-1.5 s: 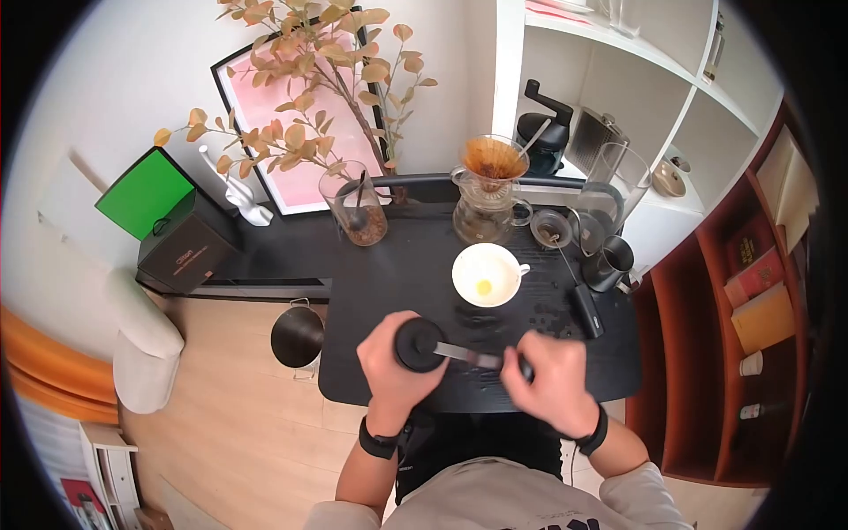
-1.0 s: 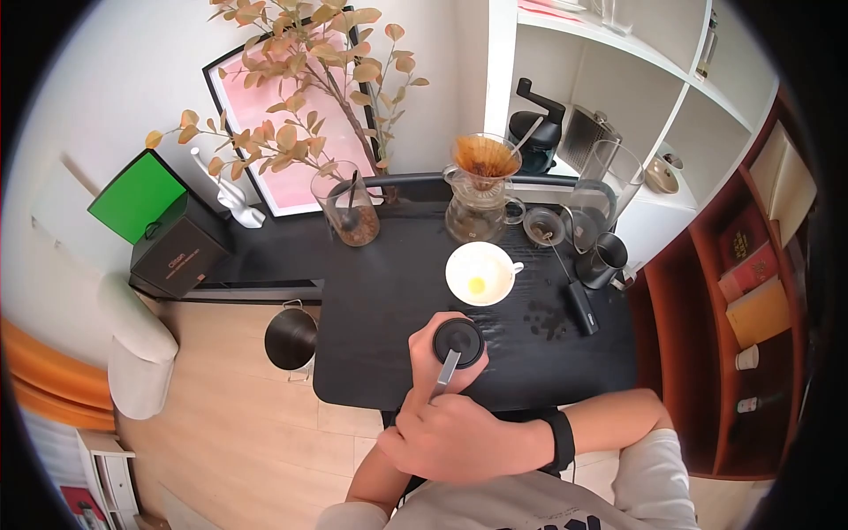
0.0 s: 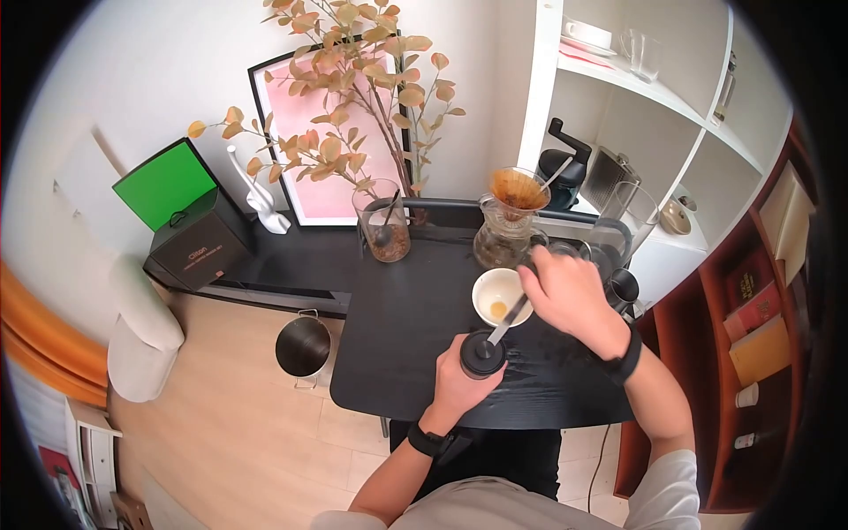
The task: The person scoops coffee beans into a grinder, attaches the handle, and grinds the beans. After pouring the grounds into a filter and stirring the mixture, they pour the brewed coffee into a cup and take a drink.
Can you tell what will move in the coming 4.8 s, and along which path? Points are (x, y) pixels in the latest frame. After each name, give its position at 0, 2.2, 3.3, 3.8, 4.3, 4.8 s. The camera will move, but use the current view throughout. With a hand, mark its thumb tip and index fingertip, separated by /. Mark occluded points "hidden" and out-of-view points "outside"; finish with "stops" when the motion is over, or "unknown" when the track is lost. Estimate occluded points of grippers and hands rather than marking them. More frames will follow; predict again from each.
black hand coffee grinder with metal crank: (482, 355) (485, 355) (482, 363) (475, 365) (481, 366) (481, 375)
left hand: (504, 362)/(484, 342) (483, 376)/(476, 355) (496, 370)/(480, 353) (496, 369)/(482, 351) (499, 372)/(484, 356) (483, 368)/(480, 355)
right hand: (516, 274)/(539, 274) (398, 430)/(399, 404) (437, 467)/(441, 450) (463, 288)/(471, 267) (530, 471)/(536, 453) (411, 333)/(418, 320)

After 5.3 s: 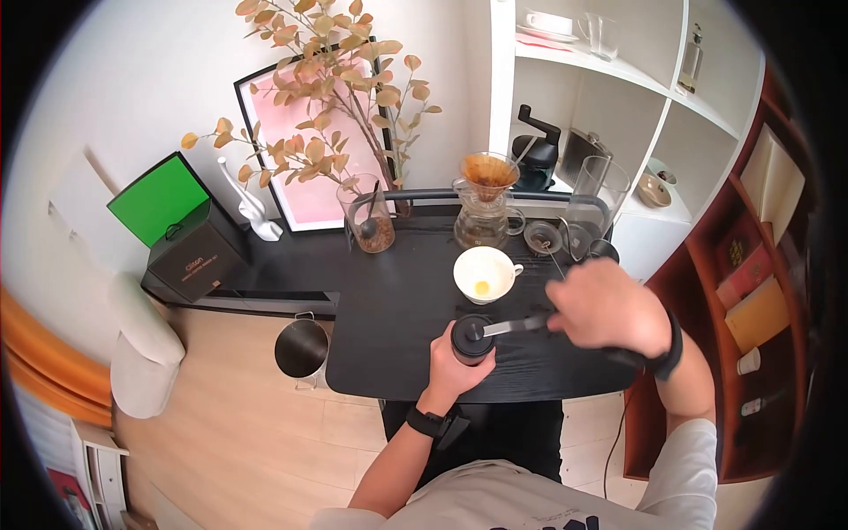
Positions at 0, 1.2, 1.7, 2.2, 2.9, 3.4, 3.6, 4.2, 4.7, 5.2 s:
left hand: (492, 349)/(478, 331) (491, 348)/(477, 329) (488, 346)/(474, 331) (492, 348)/(477, 327) (491, 350)/(477, 331) (470, 360)/(457, 328) (484, 345)/(478, 339) (488, 348)/(475, 330) stops
right hand: (555, 327)/(570, 309) (543, 302)/(551, 287) (444, 431)/(443, 415) (419, 271)/(427, 258) (524, 433)/(533, 420) (376, 342)/(380, 338) (440, 265)/(439, 257) (496, 449)/(508, 421) (380, 330)/(380, 325) (526, 276)/(530, 267)

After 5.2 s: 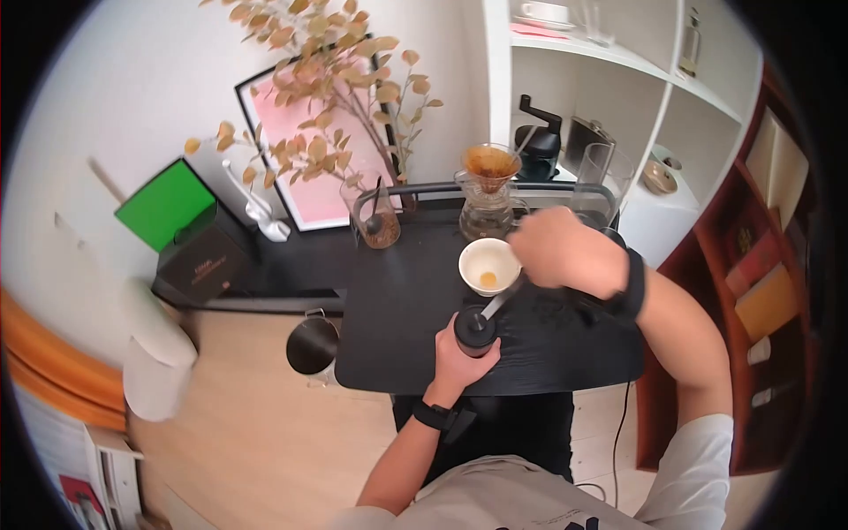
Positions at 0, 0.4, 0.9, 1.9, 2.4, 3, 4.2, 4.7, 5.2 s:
right hand: (530, 267)/(534, 257) (493, 436)/(493, 420) (448, 257)/(452, 240) (430, 260)/(432, 253) (531, 436)/(538, 408) (409, 279)/(407, 267) (440, 261)/(445, 252) (545, 422)/(545, 393) (397, 305)/(401, 299)

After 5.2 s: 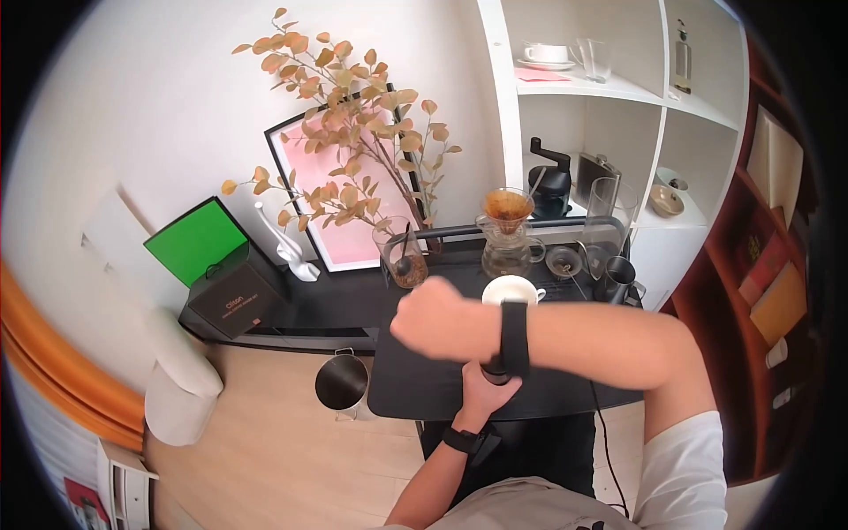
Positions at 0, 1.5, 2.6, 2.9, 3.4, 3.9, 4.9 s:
right hand: (428, 336)/(431, 330) (576, 404)/(577, 379) (501, 455)/(494, 439) (412, 389)/(417, 368) (580, 365)/(594, 337) (409, 385)/(415, 367) (412, 348)/(418, 340)

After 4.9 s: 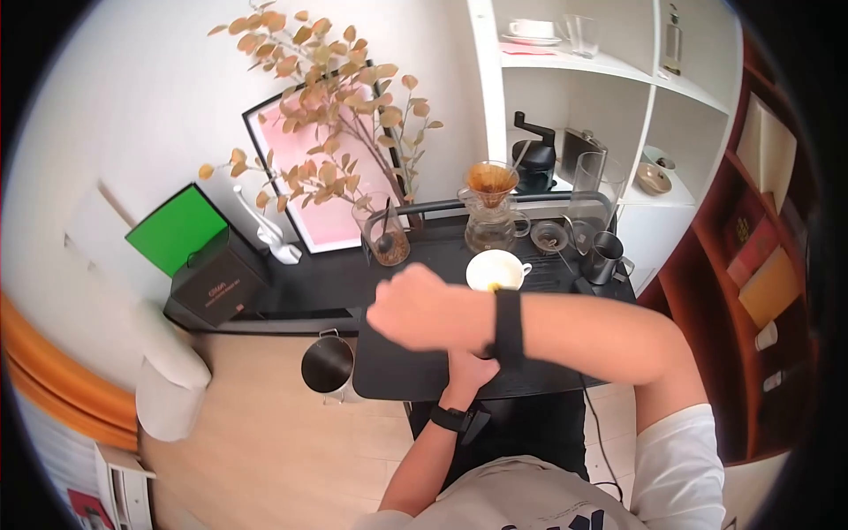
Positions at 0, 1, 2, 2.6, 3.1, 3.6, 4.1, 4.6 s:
black hand coffee grinder with metal crank: (488, 352) hidden (482, 330) (484, 334) (484, 329) (484, 335) stops
right hand: (396, 326)/(401, 318) (398, 360)/(401, 338) (400, 369)/(390, 356) (574, 328)/(577, 311) (413, 387)/(411, 376) (514, 267)/(518, 255) (482, 429)/(485, 417) (440, 278)/(440, 269)

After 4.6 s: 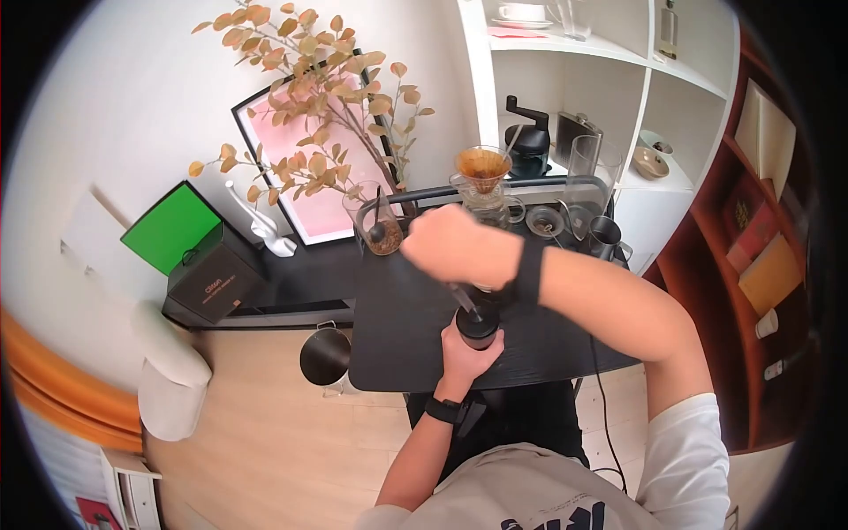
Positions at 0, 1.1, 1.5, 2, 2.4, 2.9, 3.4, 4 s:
right hand: (433, 267)/(432, 257) (395, 337)/(392, 328) (515, 259)/(525, 242) (434, 405)/(429, 393) (469, 252)/(462, 237) (488, 436)/(473, 412) (429, 268)/(428, 253) (459, 426)/(442, 409)

